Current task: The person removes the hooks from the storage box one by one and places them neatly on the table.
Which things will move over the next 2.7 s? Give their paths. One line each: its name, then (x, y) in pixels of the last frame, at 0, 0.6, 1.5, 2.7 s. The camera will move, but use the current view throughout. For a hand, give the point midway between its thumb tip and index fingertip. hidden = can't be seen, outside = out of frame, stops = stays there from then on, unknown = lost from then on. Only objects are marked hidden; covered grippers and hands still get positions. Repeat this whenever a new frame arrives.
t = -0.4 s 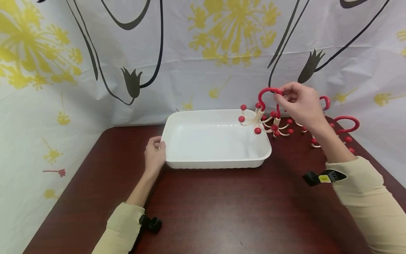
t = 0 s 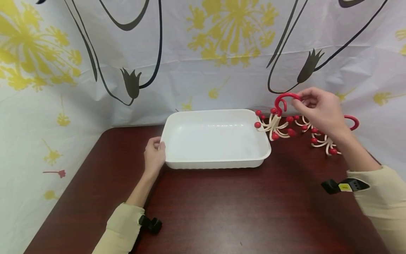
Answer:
red and cream multi-prong hook: (276, 120) (294, 133) (287, 142) (286, 142)
right hand: (298, 101) (315, 116) (307, 127) (304, 126)

